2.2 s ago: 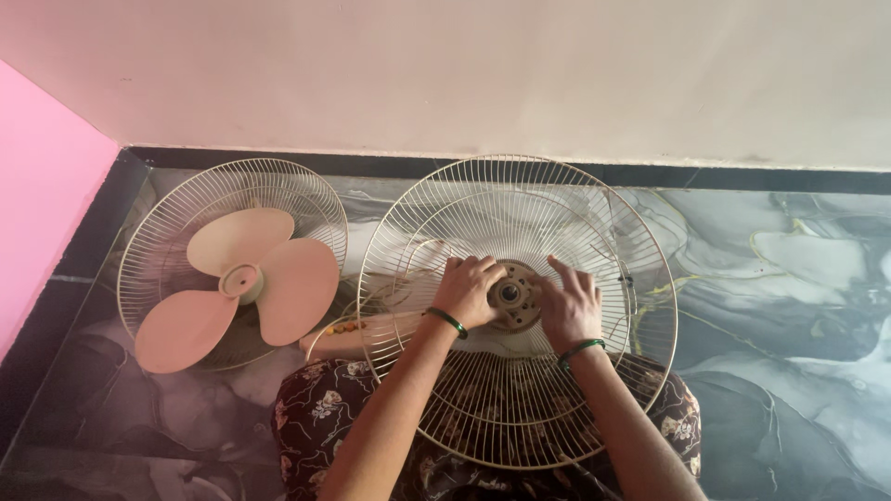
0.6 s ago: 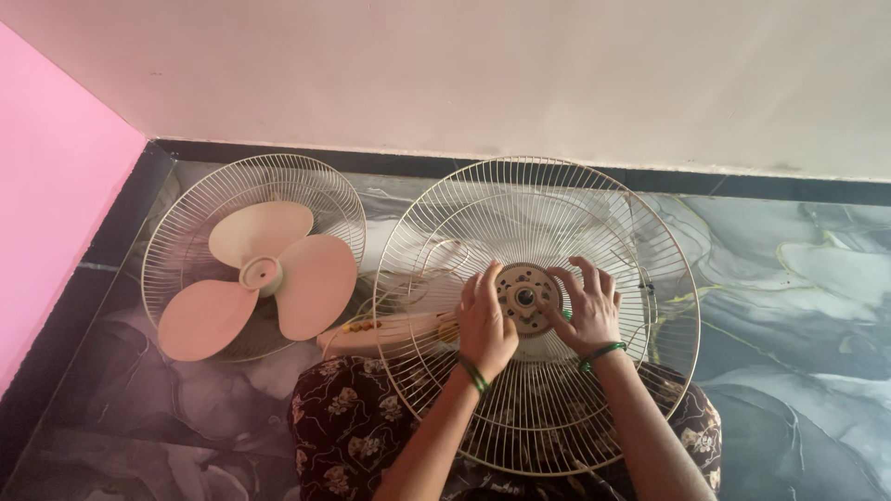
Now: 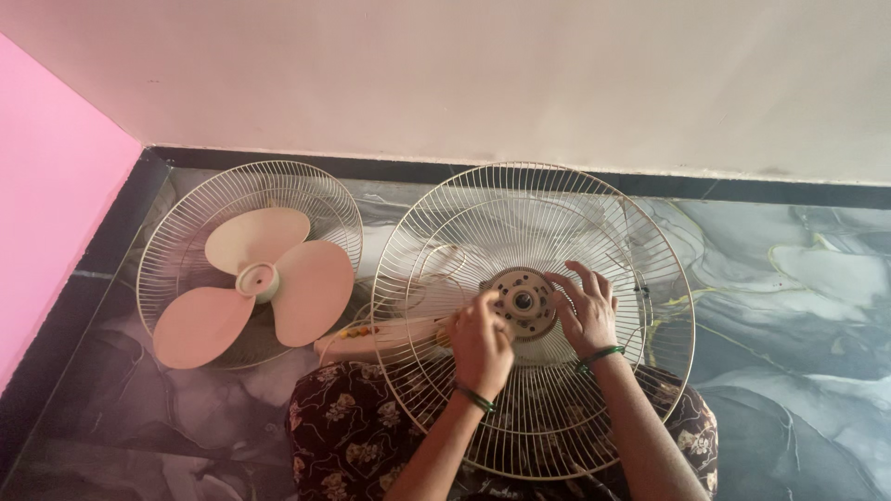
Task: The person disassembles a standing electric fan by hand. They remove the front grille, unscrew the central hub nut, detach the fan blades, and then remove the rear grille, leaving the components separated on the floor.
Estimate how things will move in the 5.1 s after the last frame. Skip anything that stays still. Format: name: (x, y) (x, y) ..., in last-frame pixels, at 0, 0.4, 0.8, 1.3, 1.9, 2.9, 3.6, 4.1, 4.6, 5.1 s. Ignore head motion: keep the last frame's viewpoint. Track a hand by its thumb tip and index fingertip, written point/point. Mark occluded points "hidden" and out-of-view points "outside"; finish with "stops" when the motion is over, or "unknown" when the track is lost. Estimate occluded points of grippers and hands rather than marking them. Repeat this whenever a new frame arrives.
cream plastic ring nut: (522, 301) (523, 298) (523, 299) (522, 298) (522, 300) (520, 298) (520, 297) (516, 287) (476, 301) (380, 320)
left hand: (496, 327)/(496, 293) (500, 326)/(501, 276) (483, 317)/(484, 293) (490, 334)/(488, 299) (482, 323)/(488, 292) (530, 338)/(498, 287) (522, 314)/(514, 279) (498, 306)/(512, 285) (457, 302)/(474, 288) (363, 322)/(380, 303)
right hand: (553, 296)/(548, 275) (549, 297)/(549, 275) (548, 298)/(547, 276) (548, 297)/(549, 274) (547, 299)/(547, 276) (546, 298)/(546, 275) (548, 297)/(545, 276) (540, 300)/(534, 283) (490, 307)/(486, 282) (393, 315)/(387, 293)

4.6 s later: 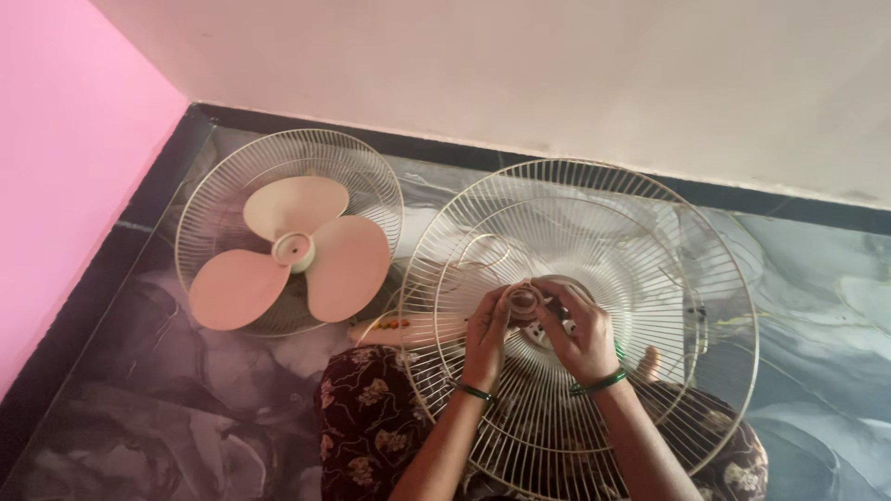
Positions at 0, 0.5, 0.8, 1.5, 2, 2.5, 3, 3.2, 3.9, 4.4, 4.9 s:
cream plastic ring nut: (523, 301) (425, 309) (310, 336) (305, 364) stops
rear wire grille with perforated hub plate: (560, 317) (560, 317) (560, 317) (560, 317) (560, 317) (560, 317) (554, 308) (552, 307) (557, 304) (555, 302) (559, 296)
left hand: (503, 299)/(520, 286) (408, 310)/(424, 292) (299, 338)/(302, 326) (296, 373)/(281, 366) (316, 338)/(299, 320) (404, 321)/(379, 297) (406, 319)/(406, 300) (399, 314)/(404, 296) (388, 313)/(409, 286) (400, 314)/(407, 283) (418, 321)/(407, 278)
right hand: (540, 309)/(538, 282) (440, 306)/(435, 283) (339, 335)/(331, 307) (316, 365)/(313, 349) (404, 335)/(393, 319) (701, 350)/(718, 325) (722, 359)/(729, 322) (716, 361)/(727, 324) (723, 356)/(727, 325) (724, 355)/(728, 324) (725, 364)/(737, 324)

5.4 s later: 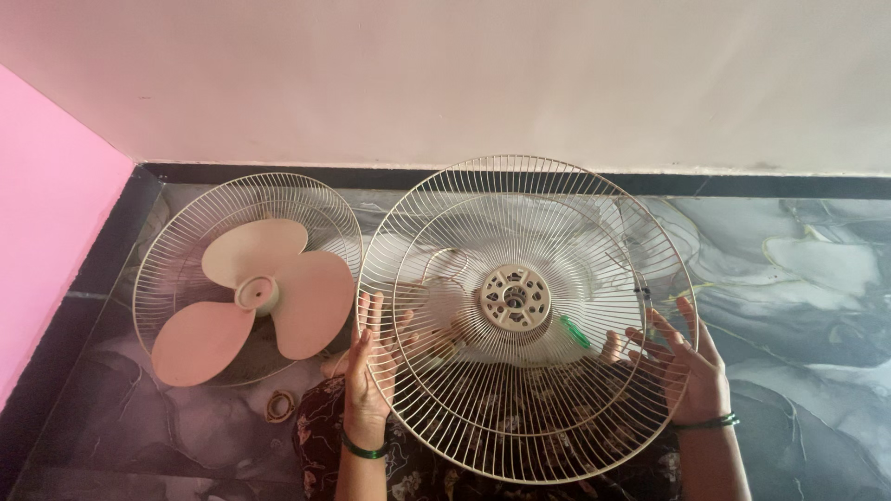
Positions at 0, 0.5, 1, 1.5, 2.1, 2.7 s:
rear wire grille with perforated hub plate: (517, 298) (514, 279) (492, 259) (365, 240) (225, 257) (245, 269)
left hand: (366, 332)/(365, 294) (350, 318)/(344, 274) (339, 319)/(321, 273) (230, 347)/(204, 306) (162, 395)/(105, 383) (205, 383)/(165, 381)
right hand: (675, 337)/(681, 300) (694, 325)/(702, 281) (683, 296)/(688, 246) (531, 222)/(536, 188) (369, 253)/(391, 218) (363, 278)/(384, 243)

